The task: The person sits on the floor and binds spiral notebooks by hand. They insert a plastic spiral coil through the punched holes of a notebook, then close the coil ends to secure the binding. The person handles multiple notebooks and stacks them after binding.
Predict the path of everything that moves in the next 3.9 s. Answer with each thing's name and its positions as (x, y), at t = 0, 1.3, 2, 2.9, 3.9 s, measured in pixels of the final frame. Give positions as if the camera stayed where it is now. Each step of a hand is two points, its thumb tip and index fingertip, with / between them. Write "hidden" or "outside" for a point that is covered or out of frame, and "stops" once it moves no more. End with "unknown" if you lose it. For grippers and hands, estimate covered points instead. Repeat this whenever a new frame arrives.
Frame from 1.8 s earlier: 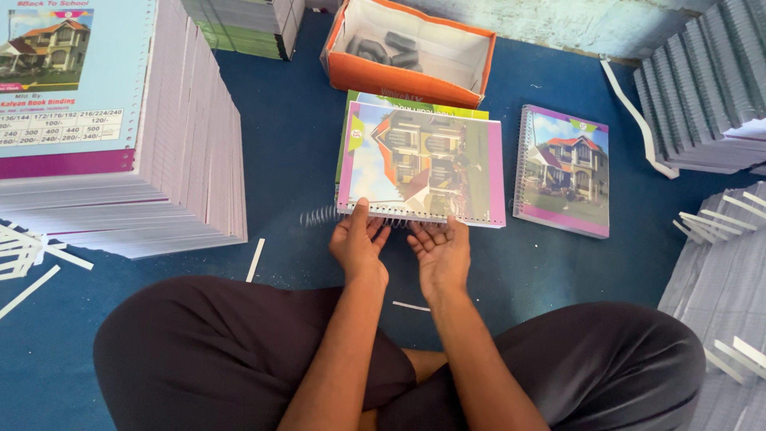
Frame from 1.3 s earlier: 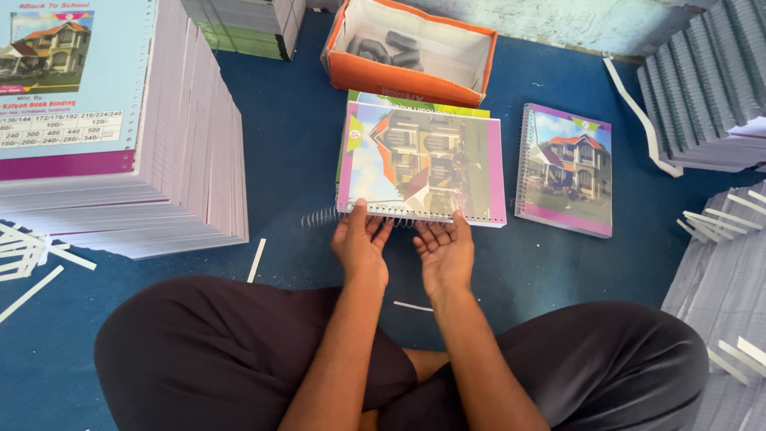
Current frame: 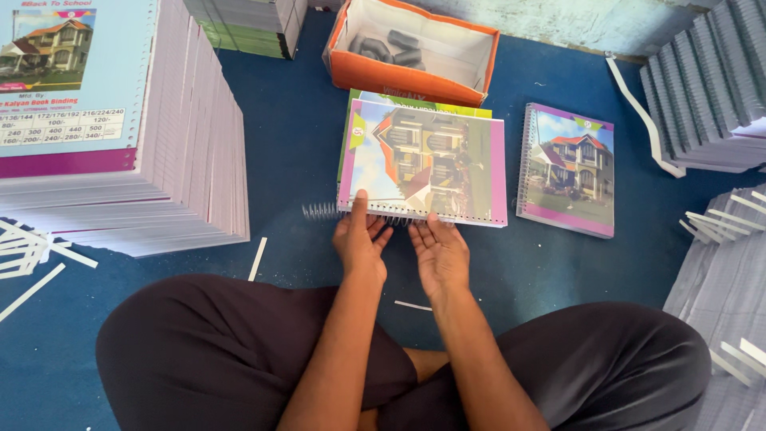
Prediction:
right hand: (434, 215)/(436, 211) (426, 220)/(423, 214) (434, 207)/(427, 218) (462, 212)/(442, 215) (459, 206)/(442, 217)

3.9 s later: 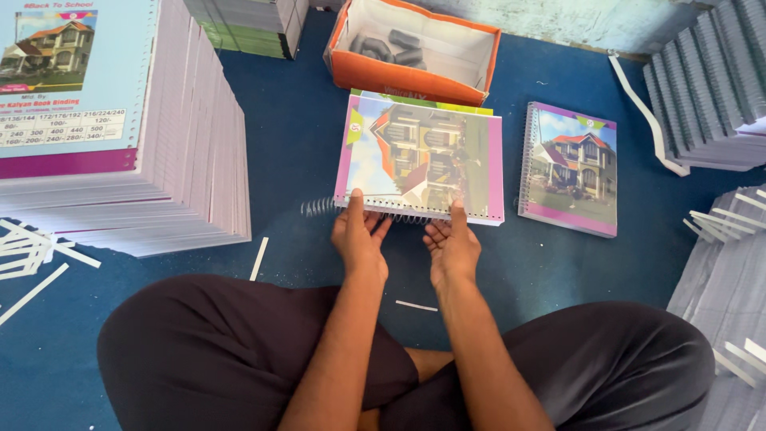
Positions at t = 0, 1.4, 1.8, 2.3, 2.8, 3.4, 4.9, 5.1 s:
left hand: (356, 195)/(365, 201) (384, 204)/(378, 195) (375, 196)/(377, 199) (368, 192)/(367, 205) (363, 195)/(361, 201) (353, 198)/(356, 194) (359, 193)/(366, 198) (364, 201)/(361, 190)
right hand: (459, 203)/(442, 214) (449, 201)/(433, 207) (433, 209)/(429, 208) (427, 213)/(429, 207) (444, 204)/(431, 206) (469, 206)/(446, 205) (461, 201)/(441, 207) (439, 212)/(442, 201)

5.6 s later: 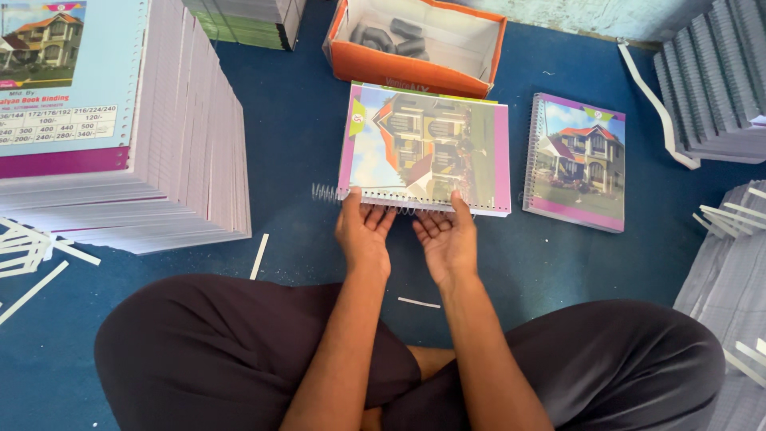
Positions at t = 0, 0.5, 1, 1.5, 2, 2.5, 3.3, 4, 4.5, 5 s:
left hand: (355, 193)/(363, 191) (366, 190)/(363, 201) (401, 197)/(393, 202) (363, 192)/(365, 194) (367, 199)/(367, 196) (380, 200)/(381, 199) (375, 193)/(374, 201) (368, 191)/(371, 200) (398, 201)/(392, 197) (382, 190)/(385, 197)
right hand: (456, 197)/(437, 201) (446, 196)/(439, 210) (478, 210)/(455, 203) (478, 201)/(461, 208) (481, 199)/(453, 204) (448, 200)/(443, 209) (451, 201)/(440, 206) (456, 198)/(442, 205) (456, 195)/(445, 214) (485, 204)/(462, 206)

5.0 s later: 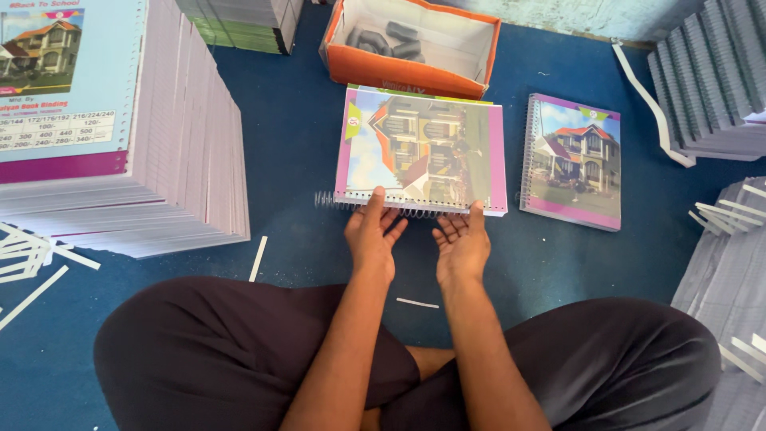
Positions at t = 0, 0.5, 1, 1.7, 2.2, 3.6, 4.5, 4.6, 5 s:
left hand: (378, 192)/(382, 199) (360, 192)/(364, 191) (368, 192)/(367, 194) (405, 201)/(395, 199) (374, 200)/(376, 201) (352, 184)/(358, 199) (411, 205)/(407, 208) (408, 200)/(406, 211) (362, 198)/(368, 194)
right hand: (482, 205)/(459, 207) (480, 197)/(462, 209) (463, 202)/(450, 200) (453, 198)/(437, 203) (436, 199)/(432, 212) (454, 207)/(447, 203) (456, 198)/(445, 206) (464, 203)/(450, 207) (459, 199)/(454, 209)

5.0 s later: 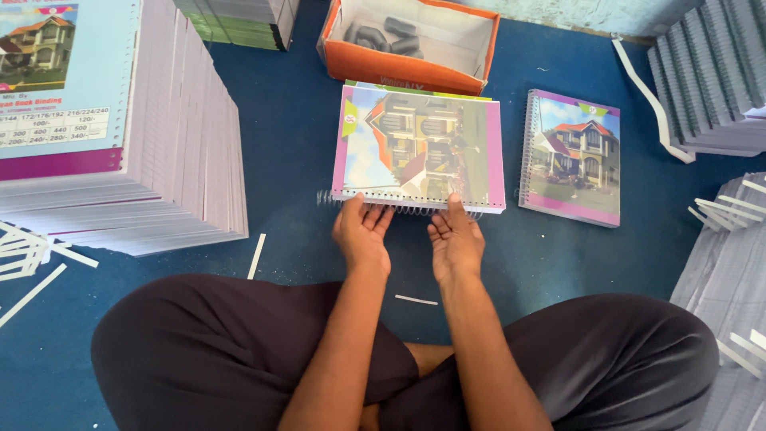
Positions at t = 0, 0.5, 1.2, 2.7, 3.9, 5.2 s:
left hand: (357, 194)/(364, 191) (339, 188)/(358, 197) (394, 198)/(390, 197) (381, 198)/(385, 194) (392, 193)/(394, 205) (355, 187)/(350, 202)
right hand: (455, 195)/(451, 205) (438, 202)/(440, 201) (456, 195)/(442, 201) (482, 203)/(467, 201) (443, 204)/(444, 199) (454, 204)/(451, 197)

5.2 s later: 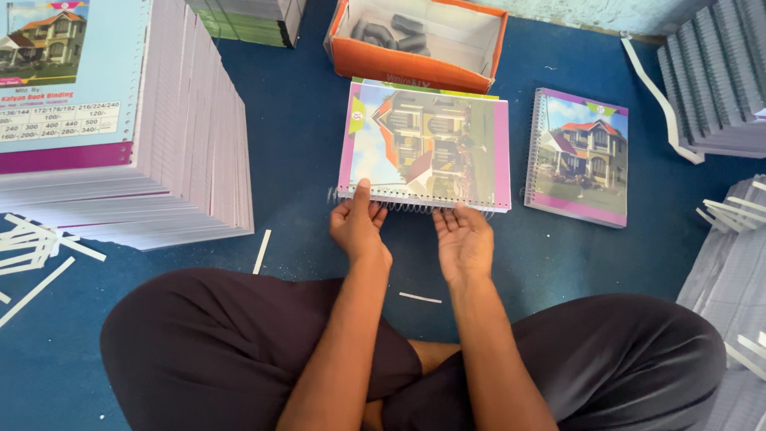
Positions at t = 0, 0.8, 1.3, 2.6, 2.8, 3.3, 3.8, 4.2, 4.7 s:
left hand: (363, 183)/(358, 198) (364, 184)/(367, 200) (388, 188)/(383, 199) (379, 183)/(377, 201) (375, 188)/(373, 184) (376, 186)/(374, 200) (376, 189)/(374, 196) (366, 191)/(369, 186) (365, 193)/(371, 188)
right hand: (462, 201)/(459, 194) (463, 201)/(456, 198) (491, 199)/(470, 197) (471, 206)/(460, 199) (470, 200)/(458, 202) (452, 200)/(452, 196) (451, 202)/(446, 197) (449, 193)/(447, 207) (456, 199)/(451, 201)

